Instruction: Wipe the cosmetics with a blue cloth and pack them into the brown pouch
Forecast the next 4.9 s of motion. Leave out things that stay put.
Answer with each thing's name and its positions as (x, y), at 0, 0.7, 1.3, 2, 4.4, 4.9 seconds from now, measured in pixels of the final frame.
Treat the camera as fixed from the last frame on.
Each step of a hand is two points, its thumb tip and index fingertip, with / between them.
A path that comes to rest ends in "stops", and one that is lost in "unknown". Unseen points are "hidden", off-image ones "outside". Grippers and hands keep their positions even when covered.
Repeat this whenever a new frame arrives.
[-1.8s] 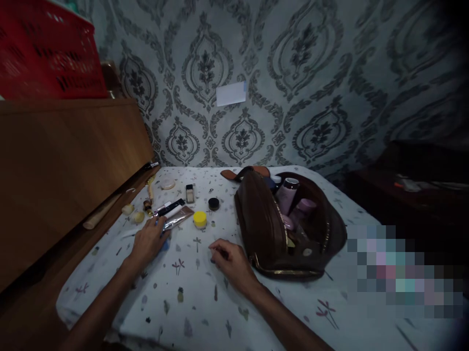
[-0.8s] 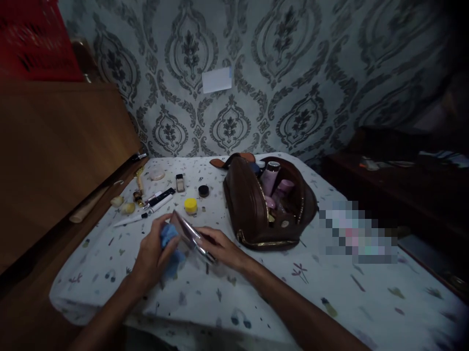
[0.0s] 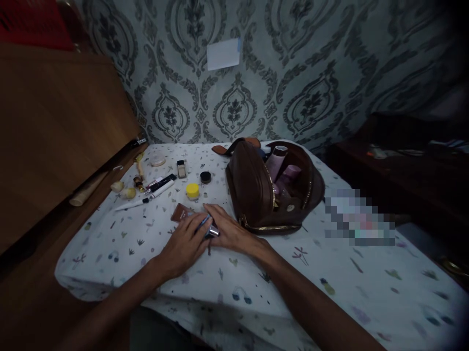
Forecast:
blue cloth: (206, 224) (174, 217) (185, 211) (187, 209) hidden hidden
metallic rose-gold tube: (193, 220) (198, 220) (201, 220) (200, 216) (204, 195) (208, 192)
left hand: (207, 240)/(215, 220) (167, 221)/(177, 212) (176, 220)/(190, 209) (182, 217)/(192, 206) unknown
right hand: (203, 244)/(198, 205) (212, 234)/(208, 219) (205, 228)/(206, 218) (205, 210)/(201, 211) (218, 224)/(201, 213) (223, 207)/(203, 216)

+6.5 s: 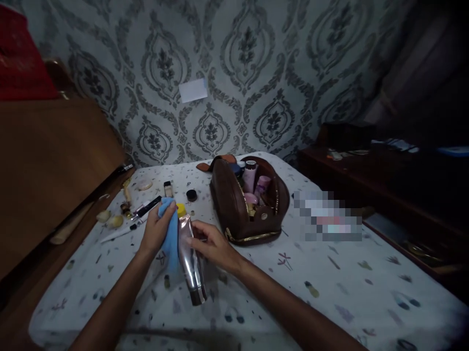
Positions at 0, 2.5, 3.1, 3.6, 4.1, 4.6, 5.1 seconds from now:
blue cloth: (170, 232) hidden hidden (230, 212) (244, 203) (238, 205) (239, 206)
metallic rose-gold tube: (189, 257) (198, 242) (217, 228) (302, 230) (325, 201) (330, 178) (267, 167)
right hand: (184, 238)/(183, 237) (191, 254)/(184, 235) (208, 238)/(206, 216) (303, 245)/(314, 221) (332, 200)/(325, 207) (341, 175)/(330, 180) (265, 173)/(266, 179)

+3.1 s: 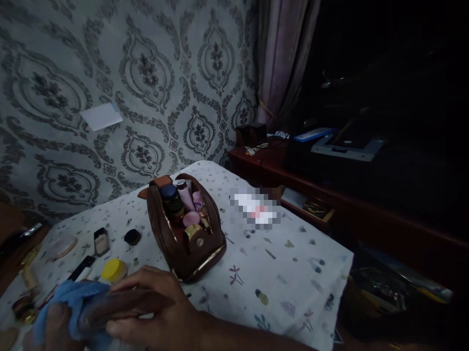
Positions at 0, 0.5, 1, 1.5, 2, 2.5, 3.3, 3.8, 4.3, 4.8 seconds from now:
blue cloth: hidden (145, 269) (166, 244) (161, 248) (161, 249) (161, 249) (162, 248) (164, 248) (161, 254) (118, 261)
metallic rose-gold tube: (125, 307) (201, 278) (218, 229) (219, 199) (179, 194) hidden hidden hidden hidden hidden
right hand: (104, 339)/(106, 295) (209, 295)/(206, 264) (221, 227)/(220, 234) (222, 198)/(222, 199) (178, 202)/(182, 207) (174, 211)/(170, 203) (168, 201)/(171, 201) (184, 203)/(184, 215) (212, 256)/(199, 252) (160, 323)/(150, 329)

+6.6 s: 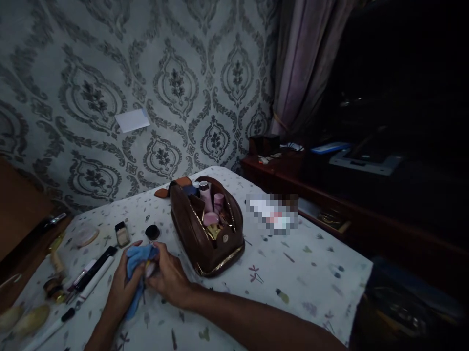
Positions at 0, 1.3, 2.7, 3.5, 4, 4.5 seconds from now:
blue cloth: (137, 268) (135, 274) (140, 276) (139, 273) (140, 278) (141, 278)
small jar with yellow lid: (149, 269) (139, 263) (143, 264) (139, 271) (142, 273) (146, 275)
left hand: (143, 259)/(143, 245) (135, 252)/(141, 249) (136, 254)/(148, 248) (137, 253)/(143, 260) (143, 255)/(145, 264) (146, 255)/(149, 261)
right hand: (145, 282)/(149, 245) (144, 263)/(148, 255) (139, 277)/(148, 258) (136, 282)/(146, 267) (136, 286)/(146, 274) (142, 290)/(149, 271)

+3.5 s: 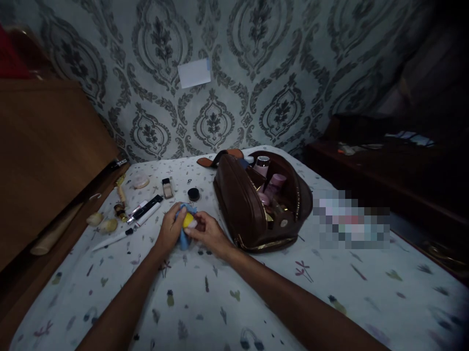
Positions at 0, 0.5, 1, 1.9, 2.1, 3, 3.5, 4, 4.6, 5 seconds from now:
small jar with yellow lid: (191, 222) (192, 225) (193, 227) (191, 224) (189, 223) (191, 223) (192, 224) (191, 226) (195, 223) (200, 221)
right hand: (183, 230)/(190, 221) (182, 233)/(190, 227) (185, 238)/(192, 225) (185, 233)/(193, 212) (186, 226)/(191, 213) (182, 232)/(188, 208) (182, 235)/(186, 211) (183, 236)/(180, 218) (193, 232)/(191, 213) (193, 228)/(197, 214)

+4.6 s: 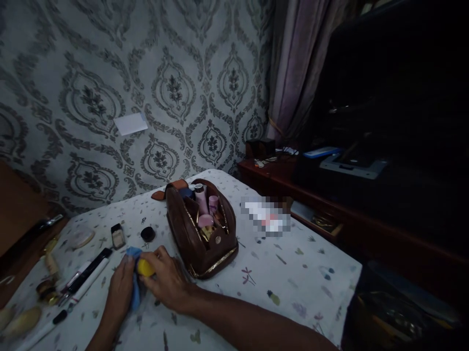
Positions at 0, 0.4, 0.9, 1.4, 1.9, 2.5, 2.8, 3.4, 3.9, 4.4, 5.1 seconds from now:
blue cloth: (134, 274) (136, 273) (138, 271) (131, 273) (125, 266) (136, 276) (132, 275) (136, 272) (131, 280) stops
right hand: (143, 279)/(138, 257) (143, 274)/(147, 256) (142, 274)/(146, 252) (139, 276)/(142, 263) (142, 267)/(146, 247) (147, 279)/(145, 260) (139, 274)/(143, 261) (134, 271)/(140, 265) (137, 282)/(142, 257) (136, 267)/(140, 264) (139, 278)/(137, 259)

